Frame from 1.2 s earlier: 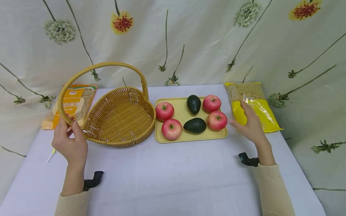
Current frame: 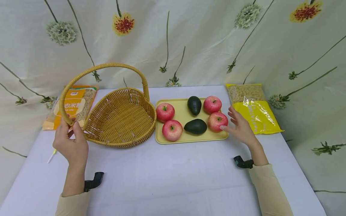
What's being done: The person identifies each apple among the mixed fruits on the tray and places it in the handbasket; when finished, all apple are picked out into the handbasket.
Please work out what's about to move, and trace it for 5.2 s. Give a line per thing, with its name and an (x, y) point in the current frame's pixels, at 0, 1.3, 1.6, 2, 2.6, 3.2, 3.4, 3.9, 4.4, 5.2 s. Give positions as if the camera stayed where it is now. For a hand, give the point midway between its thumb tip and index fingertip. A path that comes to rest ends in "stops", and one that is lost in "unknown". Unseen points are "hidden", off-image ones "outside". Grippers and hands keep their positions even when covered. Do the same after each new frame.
red apple: (217, 122) (217, 122) (217, 122) (217, 122) (217, 122) (220, 120) (221, 119) (211, 114) (185, 109) (123, 109)

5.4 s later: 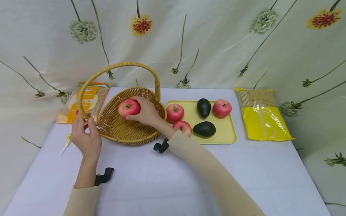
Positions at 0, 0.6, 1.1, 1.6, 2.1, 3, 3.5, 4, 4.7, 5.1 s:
red apple: (129, 109) (122, 112) stops
right hand: (122, 107) (116, 110) (116, 110) (117, 109) (115, 110) (157, 129) (184, 119) (188, 117) (183, 121) (180, 123)

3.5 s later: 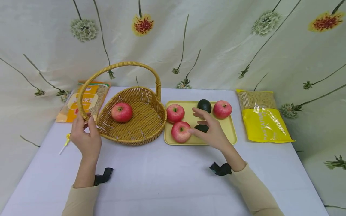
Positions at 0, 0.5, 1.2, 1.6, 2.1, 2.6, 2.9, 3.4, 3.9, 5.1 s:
red apple with pale top: (181, 132) (181, 132) (181, 132) (181, 132) (181, 132) (182, 132) (182, 132) (182, 132) (182, 132) (189, 124)
right hand: (184, 120) (188, 118) (183, 121) (181, 123) (178, 125) (175, 129) (174, 130) (174, 131) (173, 131) (181, 125)

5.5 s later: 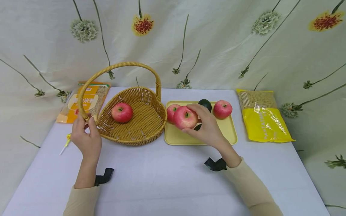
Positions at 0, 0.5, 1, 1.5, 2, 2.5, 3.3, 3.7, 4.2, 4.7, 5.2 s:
red apple with pale top: (185, 118) (161, 106) (141, 105) stops
right hand: (178, 118) (153, 105) (134, 103) (132, 104) (132, 104) (132, 103) (132, 102) (130, 101) (135, 113) (165, 108) (176, 100)

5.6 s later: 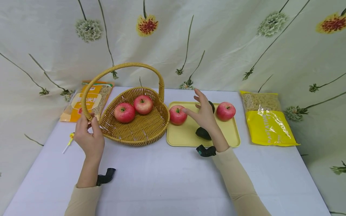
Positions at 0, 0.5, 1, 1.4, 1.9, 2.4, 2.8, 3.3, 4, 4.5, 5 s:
red apple: (178, 115) (178, 115) (178, 115) (178, 115) (178, 115) (178, 114) (178, 114) (180, 113) (189, 105) (187, 105) (167, 112)
right hand: (182, 98) (180, 102) (177, 104) (175, 107) (173, 110) (171, 112) (171, 112) (174, 110) (183, 103) (181, 104) (161, 111)

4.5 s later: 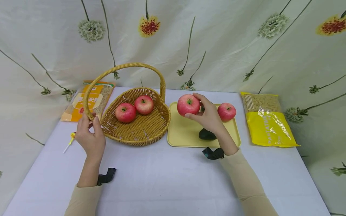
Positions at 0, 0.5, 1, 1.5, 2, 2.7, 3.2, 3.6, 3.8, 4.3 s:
red apple: (188, 106) (169, 112) (141, 120) (132, 126) (130, 129) stops
right hand: (182, 104) (162, 111) (134, 118) (125, 125) (124, 129) (123, 126) (134, 127) (166, 122) (183, 117) (217, 106)

